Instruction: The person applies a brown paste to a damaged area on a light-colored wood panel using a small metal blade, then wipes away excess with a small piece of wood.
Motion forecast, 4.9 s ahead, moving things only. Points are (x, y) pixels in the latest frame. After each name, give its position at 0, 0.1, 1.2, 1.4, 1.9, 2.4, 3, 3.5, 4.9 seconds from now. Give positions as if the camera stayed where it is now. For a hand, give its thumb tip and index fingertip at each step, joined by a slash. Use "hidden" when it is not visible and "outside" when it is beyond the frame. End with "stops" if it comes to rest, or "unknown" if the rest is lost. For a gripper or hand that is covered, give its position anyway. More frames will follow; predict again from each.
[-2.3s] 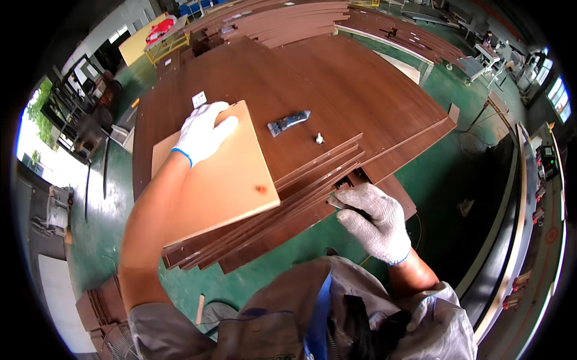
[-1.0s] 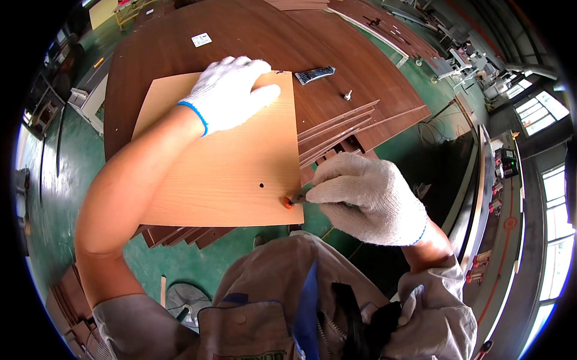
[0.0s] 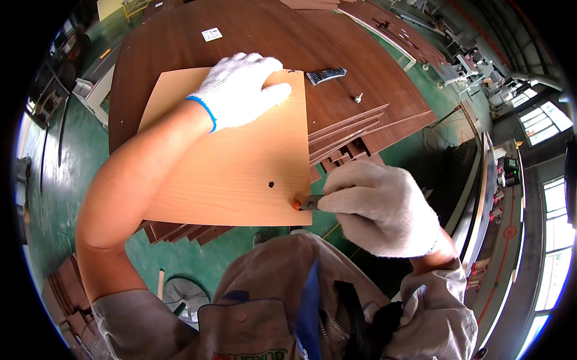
right hand: (347, 207)/(332, 204) (348, 206)/(332, 202) (337, 211)/(323, 204) (340, 213)/(327, 207) (339, 214)/(330, 209) (342, 221)/(333, 214) (340, 218)/(332, 211) (332, 213)/(324, 203) (347, 210)/(338, 202)

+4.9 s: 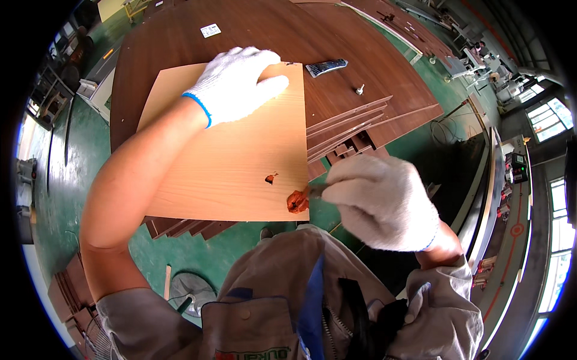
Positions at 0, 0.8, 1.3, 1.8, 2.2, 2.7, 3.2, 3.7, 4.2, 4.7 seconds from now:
small metal blade: (316, 191) (309, 196) (292, 194) (306, 193) (316, 200) (301, 208) (318, 202) (311, 208) (323, 201) (300, 212)
right hand: (346, 204)/(336, 197) (337, 213)/(327, 203) (331, 206)/(325, 196) (337, 203)/(329, 197) (338, 222)/(331, 208) (333, 217)/(324, 208) (344, 208)/(337, 205) (340, 216)/(337, 203) (343, 218)/(336, 208) (333, 222)/(329, 210)

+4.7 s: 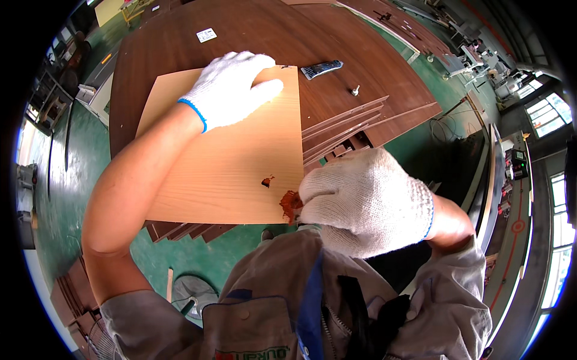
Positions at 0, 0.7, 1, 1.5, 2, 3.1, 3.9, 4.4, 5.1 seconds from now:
small metal blade: (297, 215) (300, 198) (302, 191) (302, 202) (309, 205) (307, 198) (305, 207) (302, 207) (319, 205)
right hand: (330, 225)/(325, 212) (319, 203)/(321, 192) (331, 201)/(333, 192) (329, 214)/(321, 205) (331, 215)/(323, 209) (331, 206)/(334, 195) (325, 223)/(318, 211) (318, 206)/(308, 205) (332, 218)/(331, 209)

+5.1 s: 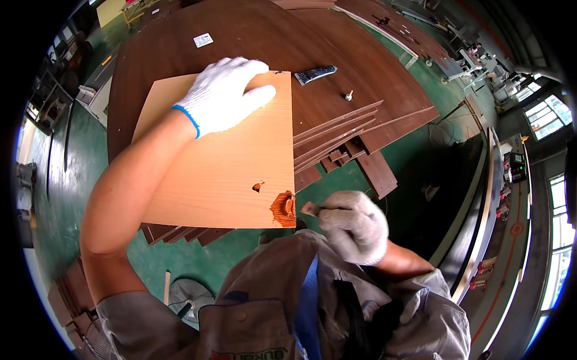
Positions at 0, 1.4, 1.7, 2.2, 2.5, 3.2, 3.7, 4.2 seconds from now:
small metal blade: (310, 210) (295, 210) (310, 213) (298, 215) (280, 211) (299, 202) (295, 212) (298, 190)
right hand: (324, 223)/(321, 214) (313, 224)/(300, 214) (329, 231)/(320, 218) (329, 224)/(312, 217) (316, 216)/(303, 210) (331, 211)/(321, 206) (321, 226)/(312, 216) (325, 207)/(316, 196)

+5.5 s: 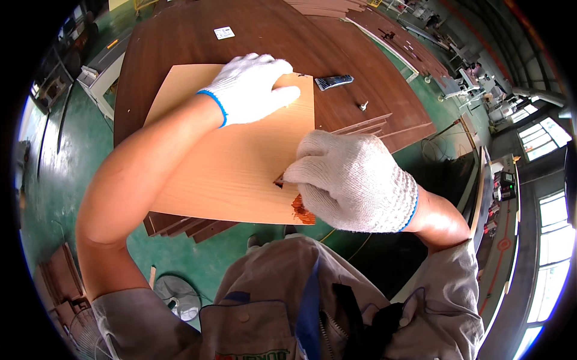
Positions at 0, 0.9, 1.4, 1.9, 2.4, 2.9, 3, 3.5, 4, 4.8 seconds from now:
small metal blade: (280, 181) (314, 211) (314, 207) (306, 212) (315, 202) (324, 210) (307, 215) (301, 208) (309, 201) (314, 206)
right hand: (310, 188)/(308, 180) (339, 222)/(333, 214) (340, 217)/(333, 214) (332, 224)/(328, 217) (341, 212)/(335, 205) (336, 227)/(333, 218) (333, 229)/(328, 220) (336, 214)/(328, 210) (335, 210)/(333, 205) (336, 217)/(330, 209)

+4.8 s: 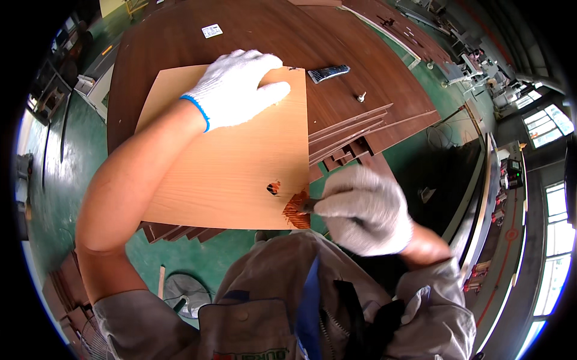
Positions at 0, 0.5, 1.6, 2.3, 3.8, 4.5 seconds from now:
small metal blade: (307, 206) (316, 210) (317, 216) (326, 209) (314, 209) (313, 212)
right hand: (332, 217)/(324, 209) (334, 229)/(327, 221) (336, 221)/(336, 207) (343, 219)/(336, 214) (336, 210)/(331, 198) (330, 223)/(326, 215)

